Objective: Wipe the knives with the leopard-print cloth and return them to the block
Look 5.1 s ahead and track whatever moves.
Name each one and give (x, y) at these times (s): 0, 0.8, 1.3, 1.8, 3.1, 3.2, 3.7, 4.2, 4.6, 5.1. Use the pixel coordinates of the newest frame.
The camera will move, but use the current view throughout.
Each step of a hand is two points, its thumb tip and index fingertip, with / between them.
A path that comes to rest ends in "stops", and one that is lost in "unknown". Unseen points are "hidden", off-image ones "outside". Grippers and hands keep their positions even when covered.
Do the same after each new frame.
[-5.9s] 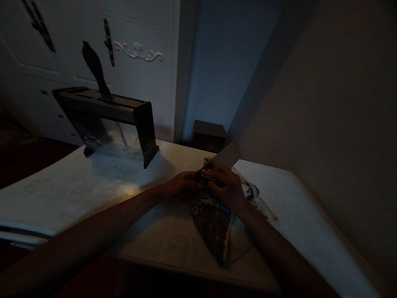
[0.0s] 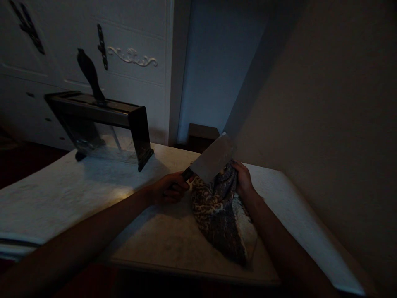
steel cleaver with black handle: (205, 165) (205, 159) (205, 159) (199, 154) (209, 154) (208, 154) (217, 153) (223, 154) (218, 153) (214, 153)
leopard-print cloth: (222, 211) (220, 219) (218, 217) (217, 219) (189, 230) (188, 231) (194, 228) (197, 220) (196, 220) (200, 230)
left hand: (187, 188)/(189, 181) (186, 184)/(188, 180) (188, 187)/(189, 182) (189, 166)/(190, 175) (200, 177)/(200, 167) (200, 180)/(201, 168) (199, 179)/(200, 164) (197, 180)/(188, 173) (194, 170)/(191, 174) (208, 199)/(215, 181)
right hand: (231, 164)/(229, 161) (206, 184)/(201, 178) (212, 174)/(209, 168) (204, 182)/(199, 176) (201, 171)/(198, 165) (201, 170)/(198, 164) (209, 166)/(211, 163) (214, 163)/(216, 167) (208, 166)/(210, 165) (213, 165)/(209, 164)

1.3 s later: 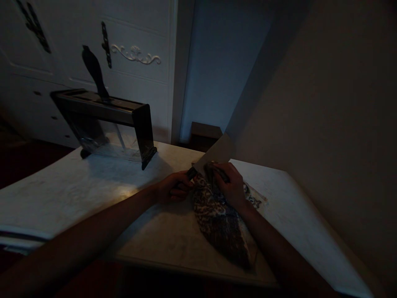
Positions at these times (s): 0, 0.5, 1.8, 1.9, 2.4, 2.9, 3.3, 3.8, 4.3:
steel cleaver with black handle: (208, 158) (203, 152) (213, 153) (212, 153) (221, 152) (228, 153) (223, 152) (218, 152) (224, 155)
leopard-print cloth: (221, 217) (221, 219) (192, 230) (192, 230) (198, 227) (200, 219) (200, 219) (203, 229) (202, 226)
left hand: (192, 186)/(193, 181) (192, 165)/(194, 174) (203, 176)/(204, 166) (204, 179)/(205, 167) (203, 178)/(203, 162) (200, 179)/(192, 172) (197, 169)/(195, 173) (211, 199)/(219, 181) (208, 194)/(216, 180)
right hand: (215, 173)/(212, 167) (207, 181)/(202, 175) (205, 170)/(202, 164) (205, 169)/(202, 163) (213, 165)/(214, 162) (218, 162)/(220, 166) (212, 165)/(213, 164) (217, 164)/(213, 163) (221, 162)/(216, 163)

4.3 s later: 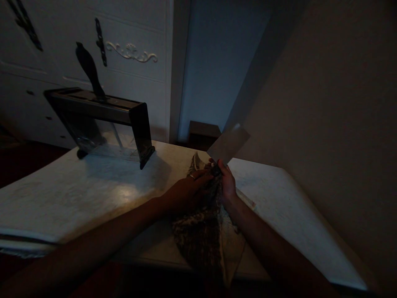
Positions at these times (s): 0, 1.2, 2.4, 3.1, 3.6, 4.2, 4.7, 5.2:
steel cleaver with black handle: (222, 153) (222, 154) (212, 158) (211, 159) (212, 159) (211, 160) (211, 162) (208, 156)
left hand: (207, 192)/(214, 177) (201, 178)/(200, 168) (201, 178)/(200, 167) (201, 177)/(200, 166) (202, 177)/(204, 164) (199, 169)/(196, 161) (193, 158)/(187, 155) (189, 143)/(180, 141)
right hand: (219, 160)/(214, 161) (217, 159)/(212, 160) (211, 160)/(202, 166) (209, 160)/(202, 167) stops

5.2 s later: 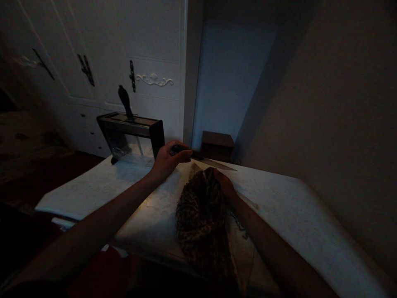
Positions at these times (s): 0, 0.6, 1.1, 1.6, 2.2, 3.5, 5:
steel cleaver with black handle: (210, 162) (193, 146) (160, 113) (107, 76) (117, 77) (124, 85) (142, 118)
leopard-print cloth: (206, 225) (202, 214) (198, 209) (197, 206) (198, 205) (199, 206) (198, 209)
left hand: (193, 151)/(187, 149) (174, 124)/(166, 120) (139, 59)/(130, 46) outside (124, 13)/outside (132, 29)/(127, 8) (148, 106)/(142, 100)
right hand: (214, 169)/(205, 172) (211, 171)/(206, 173) (208, 175)/(205, 174) stops

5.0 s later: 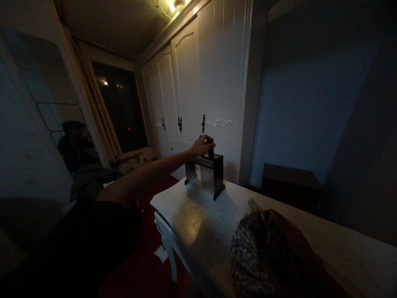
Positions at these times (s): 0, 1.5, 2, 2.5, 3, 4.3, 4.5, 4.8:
leopard-print cloth: (257, 254) (258, 258) (258, 258) (260, 261) (266, 273) (271, 273) (272, 273) (272, 269)
honing steel with black handle: hidden (200, 149) (195, 123) (201, 121) (215, 116) (267, 192) (276, 204) (282, 212)
left hand: (215, 145)/(212, 141) (202, 146)/(201, 145) (195, 120)/(193, 116) unknown
right hand: (269, 214)/(265, 213) (270, 214)/(265, 214) (271, 213)/(265, 214) (271, 214)/(265, 215) (273, 213)/(266, 214) (298, 211)/(283, 215) (305, 211)/(284, 211) (309, 214)/(290, 207)

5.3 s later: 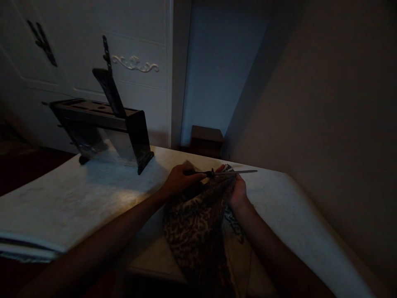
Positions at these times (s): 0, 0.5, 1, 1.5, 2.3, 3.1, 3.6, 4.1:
honing steel with black handle: (216, 173) (213, 173) (203, 166) (210, 168) (215, 173) (222, 175) stops
left hand: (205, 175)/(199, 180) (206, 180)/(205, 181) (201, 175)/(201, 175) (202, 176)/(203, 175) (204, 183)/(206, 180) (199, 182)/(203, 176) (198, 179)/(201, 172) (199, 180)/(200, 174)
right hand: (229, 169)/(224, 166) (225, 163)/(210, 165) (209, 184)/(205, 170) (217, 169)/(220, 170) (208, 179)/(208, 174) (208, 176)/(207, 172) (207, 175)/(208, 171) (207, 173)/(208, 172)

